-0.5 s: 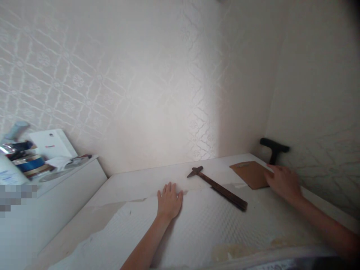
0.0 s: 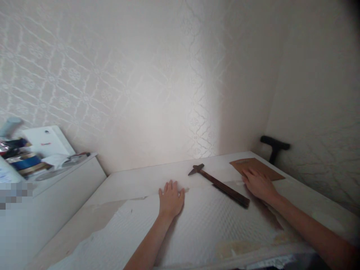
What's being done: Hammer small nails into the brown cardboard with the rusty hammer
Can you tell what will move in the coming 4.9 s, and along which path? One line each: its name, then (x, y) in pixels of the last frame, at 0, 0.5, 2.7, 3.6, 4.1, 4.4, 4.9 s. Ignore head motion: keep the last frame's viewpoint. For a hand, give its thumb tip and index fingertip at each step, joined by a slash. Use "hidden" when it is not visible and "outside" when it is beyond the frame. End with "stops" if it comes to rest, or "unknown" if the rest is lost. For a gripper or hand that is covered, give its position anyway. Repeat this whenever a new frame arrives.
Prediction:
rusty hammer: (217, 183) (211, 185) (233, 176) stops
right hand: (243, 177)/(241, 172) (217, 193)/(212, 179) unknown

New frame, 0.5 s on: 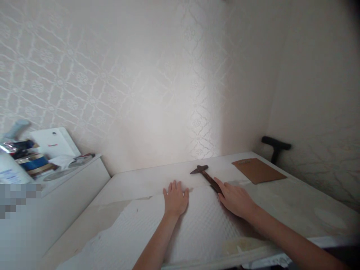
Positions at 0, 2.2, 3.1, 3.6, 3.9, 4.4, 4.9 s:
rusty hammer: (214, 184) (236, 176) stops

